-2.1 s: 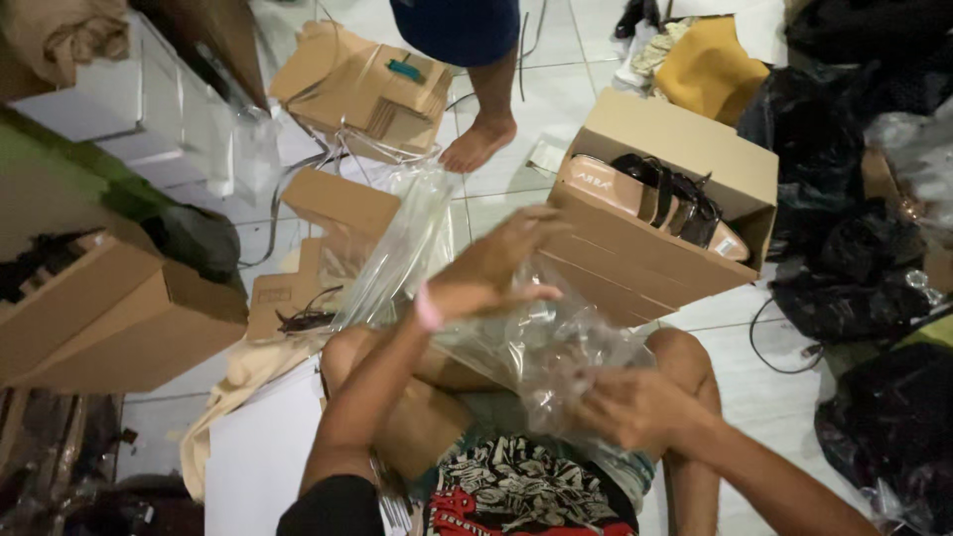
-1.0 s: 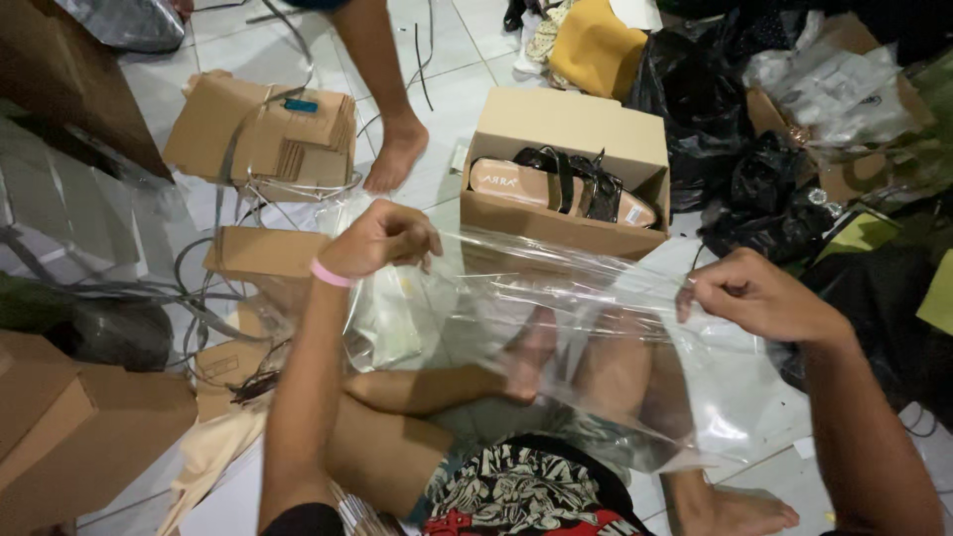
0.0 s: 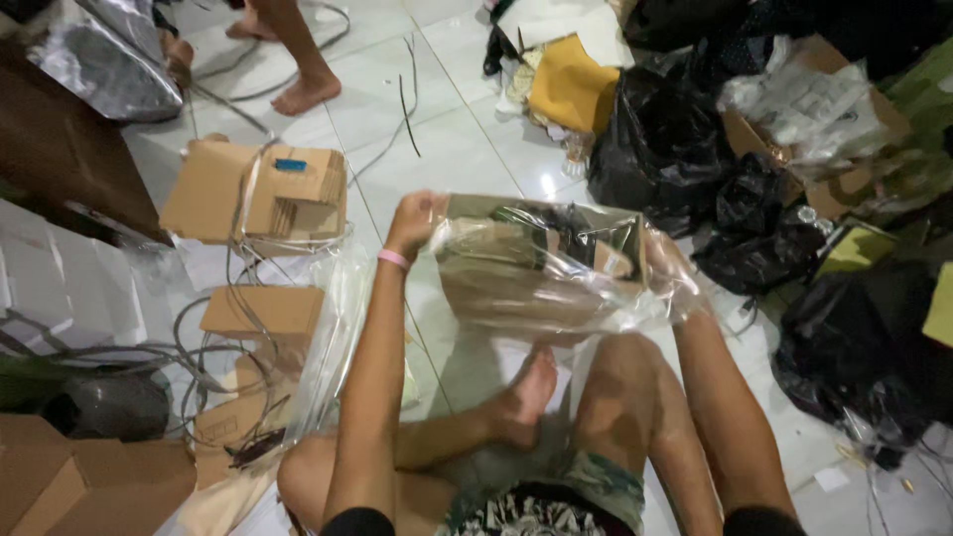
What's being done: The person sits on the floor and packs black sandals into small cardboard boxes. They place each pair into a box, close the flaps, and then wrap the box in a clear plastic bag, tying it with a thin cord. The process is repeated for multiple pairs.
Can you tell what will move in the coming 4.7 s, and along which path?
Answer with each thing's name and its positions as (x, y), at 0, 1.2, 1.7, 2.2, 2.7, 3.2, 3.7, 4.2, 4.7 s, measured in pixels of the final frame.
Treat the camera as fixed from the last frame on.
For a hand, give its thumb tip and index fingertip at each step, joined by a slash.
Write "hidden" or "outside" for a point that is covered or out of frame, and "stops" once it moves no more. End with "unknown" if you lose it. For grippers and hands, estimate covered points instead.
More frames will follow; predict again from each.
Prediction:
clear plastic bag: (551, 275) (554, 273) (550, 281) (556, 280) (540, 227) (512, 246) (539, 293) (539, 270) (537, 345)
stack of cardboard sandal boxes: (539, 268) (553, 262) (554, 275) (556, 275) (540, 225) (510, 238) (539, 287) (540, 256) (528, 336)
left hand: (460, 186)/(456, 202) (472, 236)/(482, 246) (489, 280)/(477, 271) (551, 376)/(555, 344) (485, 302)/(461, 275) (461, 300)/(461, 305) (452, 166)/(454, 175) (495, 285)/(512, 267) (523, 344)/(520, 339)
right hand: (638, 203)/(621, 221) (604, 318)/(595, 311) (626, 348)/(616, 345) (616, 322)/(604, 323) (577, 286)/(573, 294) (581, 313)/(572, 292) (656, 269)/(656, 306) (666, 251)/(679, 299) (658, 422)/(677, 445)

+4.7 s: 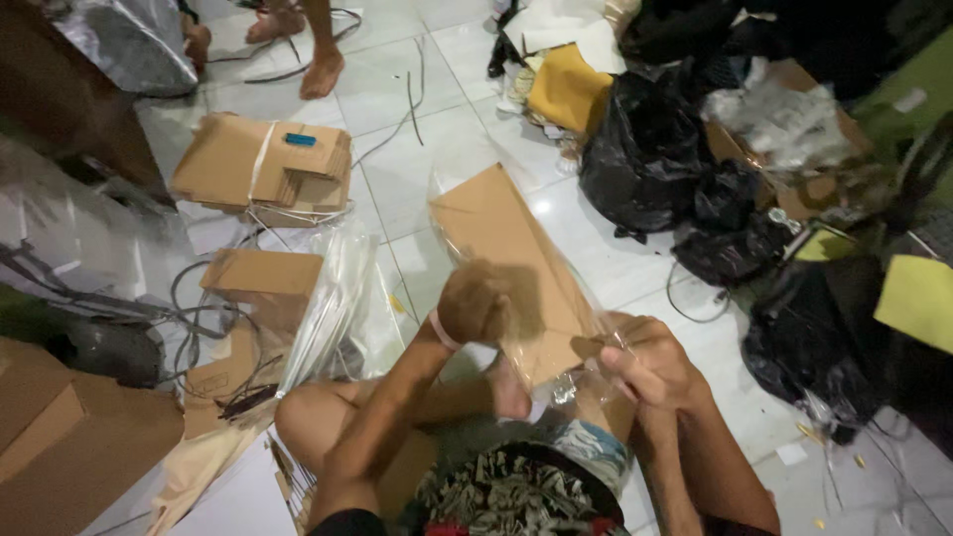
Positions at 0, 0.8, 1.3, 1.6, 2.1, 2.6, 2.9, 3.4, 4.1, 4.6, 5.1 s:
clear plastic bag: (521, 290) (590, 434) (594, 400) (591, 381) (585, 401) (592, 389) (588, 406) (581, 403) (562, 380) (554, 390) (551, 378)
stack of cardboard sandal boxes: (514, 275) (595, 426) (590, 395) (594, 378) (588, 401) (592, 393) (588, 409) (583, 412) (562, 380) (557, 390) (554, 377)
left hand: (508, 290)/(506, 285) (562, 483)/(518, 428) (572, 478)/(541, 407) (546, 385)/(533, 333) (610, 477)/(593, 410) (623, 490)/(614, 422) (601, 487)/(592, 419) outside/(550, 475) (610, 429)/(545, 382) (600, 327)/(565, 329) (606, 371)/(587, 376)
right hand: (626, 358)/(643, 387) (666, 521)/outside (616, 377)/(609, 361) (639, 378)/(645, 343) (654, 435)/(650, 412) (695, 473)/(673, 466) (663, 457)/(661, 466) (600, 373)/(601, 392) (513, 391)/(508, 383) (521, 385)/(519, 355) (527, 380)/(492, 366)

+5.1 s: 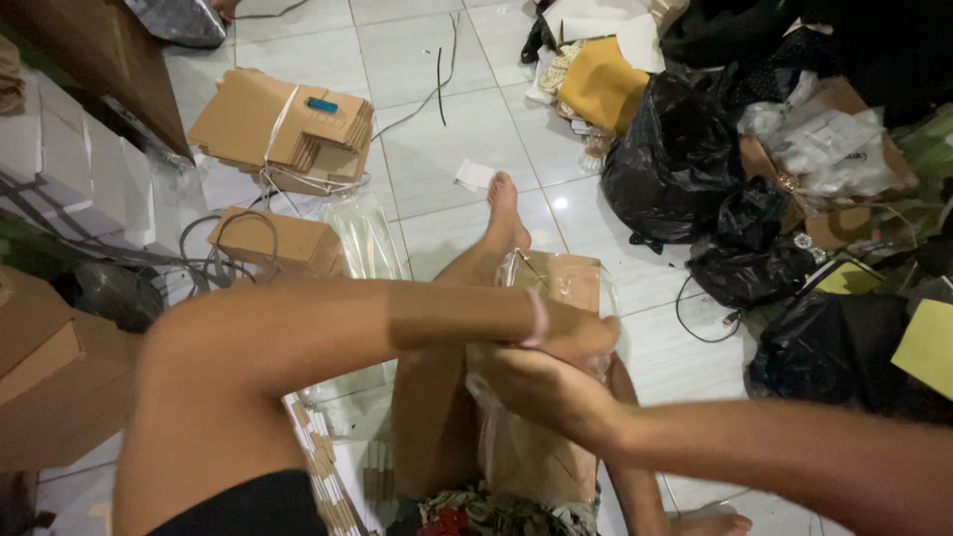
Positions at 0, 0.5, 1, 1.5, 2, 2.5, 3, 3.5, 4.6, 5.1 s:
clear plastic bag: (543, 380) (553, 378) (540, 368) (545, 347) (549, 352) (544, 352) (539, 358) stops
stack of cardboard sandal boxes: (546, 380) (553, 378) (540, 368) (545, 347) (549, 352) (544, 352) (539, 358) stops
left hand: (600, 380)/(580, 382) (572, 367)/(559, 342) (539, 364)/(536, 358) (542, 347)/(544, 332) (557, 349)/(558, 334) (558, 343)/(554, 336) (564, 351)/(557, 334) (533, 311)/(538, 307) (546, 352)/(555, 340) (541, 357)/(536, 347)
right hand: (518, 379)/(484, 360) (578, 368)/(572, 346) (563, 325)/(553, 324) (565, 307)/(584, 277) (579, 355)/(568, 344) (577, 345)/(571, 328) (587, 337)/(578, 361) (579, 374)/(572, 390) (567, 319)/(566, 309) (570, 364)/(562, 346)

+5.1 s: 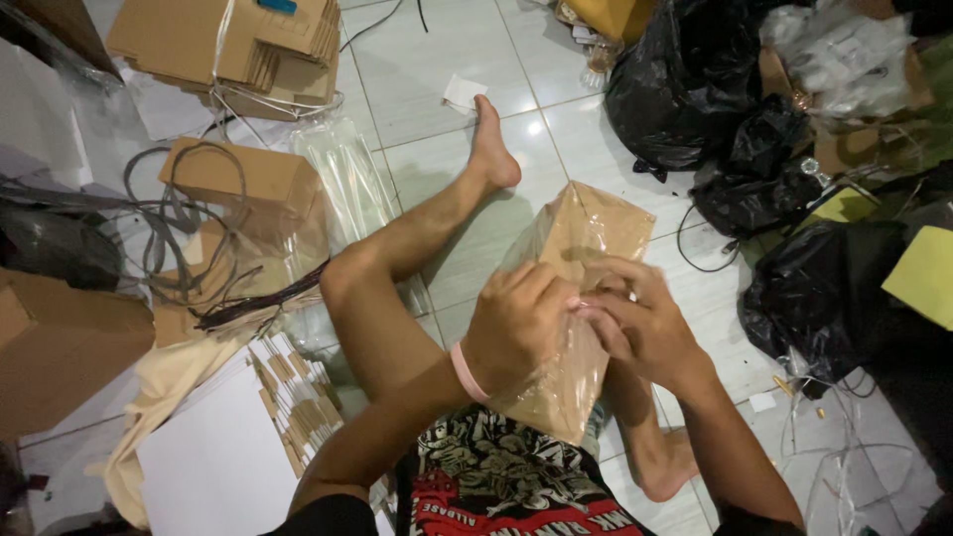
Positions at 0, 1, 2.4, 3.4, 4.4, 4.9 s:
clear plastic bag: (569, 313) (558, 297) (564, 305) (559, 317) (542, 134) (441, 58)
stack of cardboard sandal boxes: (569, 313) (558, 297) (569, 303) (563, 316) (542, 129) (443, 54)
left hand: (570, 310)/(564, 299) (517, 280)/(521, 277) (613, 288)/(605, 240) (674, 267)/(654, 246) (418, 196)/(391, 175) (385, 226)/(320, 215)
right hand: (593, 311)/(586, 293) (618, 287)/(610, 285) (652, 370)/(675, 324) (660, 383)/(695, 328) (672, 65)/(685, 24) (445, 238)/(448, 193)

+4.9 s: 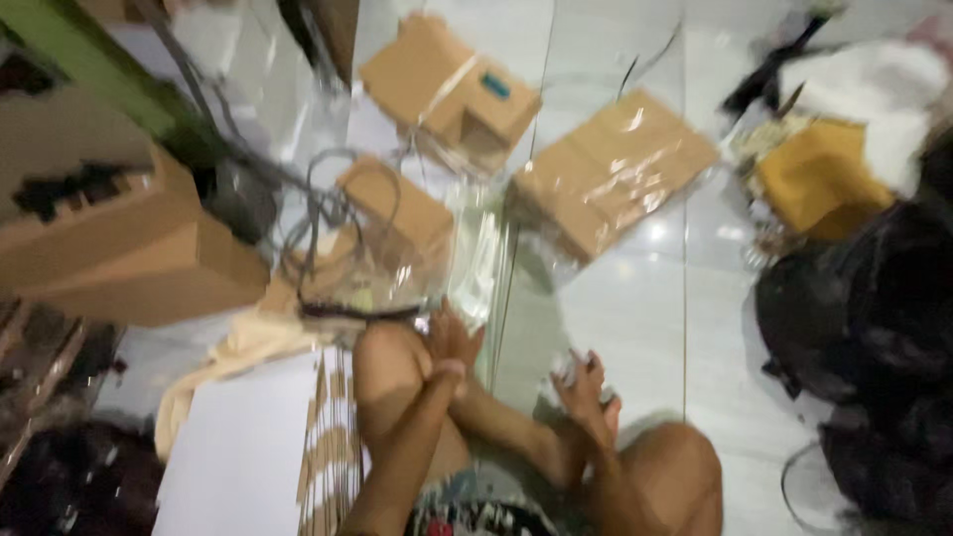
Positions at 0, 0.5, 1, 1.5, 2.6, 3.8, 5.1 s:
clear plastic bag: hidden (470, 285) (496, 309) (488, 302) (496, 309) (509, 324) (503, 288)
left hand: (487, 311)/(439, 275) (429, 303)/(419, 297) (538, 341)/(533, 332) (520, 348)/(526, 342) (488, 321)/(472, 346) (474, 324)/(462, 300) (362, 363)/(355, 343)
right hand: (536, 350)/(559, 312) (511, 385)/(515, 367) (522, 374)/(535, 346) (534, 369)/(521, 363) (537, 357)/(551, 344) (503, 370)/(503, 350) (640, 411)/(699, 396)

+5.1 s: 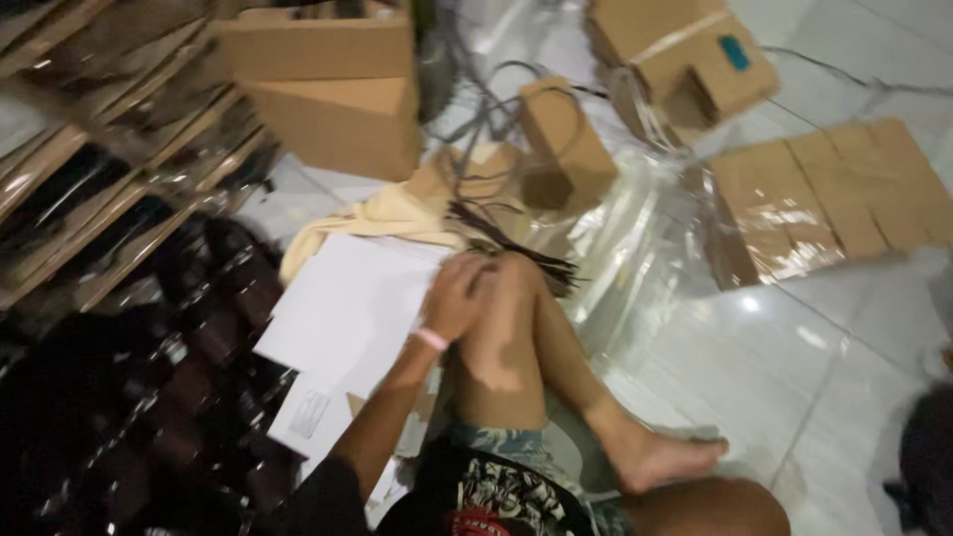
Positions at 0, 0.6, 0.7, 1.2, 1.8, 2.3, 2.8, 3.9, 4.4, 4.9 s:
brown cardboard shoe box: (350, 156) (350, 156) (350, 156) (348, 168) (356, 115) (523, 207) (761, 379) (750, 375) stops
brown cardboard shoe box: (316, 42) (316, 42) (316, 42) (316, 42) (327, 233) (397, 297) (391, 260) (355, 375) (361, 358) (374, 363)
brown cardboard shoe box: (331, 104) (331, 104) (331, 104) (331, 104) (340, 174) (378, 211) (378, 211) (380, 205) (379, 215) (500, 261)
brown cardboard shoe box: hidden hidden hidden hidden (354, 165) (393, 162) stops
left hand: (492, 278)/(492, 257) (405, 299)/(369, 271) (403, 300)/(369, 273) (410, 313)/(375, 284) (403, 309)/(379, 284) (422, 310)/(412, 285) (431, 303)/(392, 257) (371, 416)/(362, 353) (370, 409)/(360, 344) (400, 392)/(381, 310)
right hand: (740, 457)/(819, 474) (402, 196)/(419, 138) (390, 184)/(398, 123) (392, 175)/(397, 128) (422, 195)/(436, 130) (565, 285)/(613, 226) (746, 436)/(823, 427) (430, 251)/(468, 174) (426, 255)/(449, 181) (541, 338)/(622, 262)

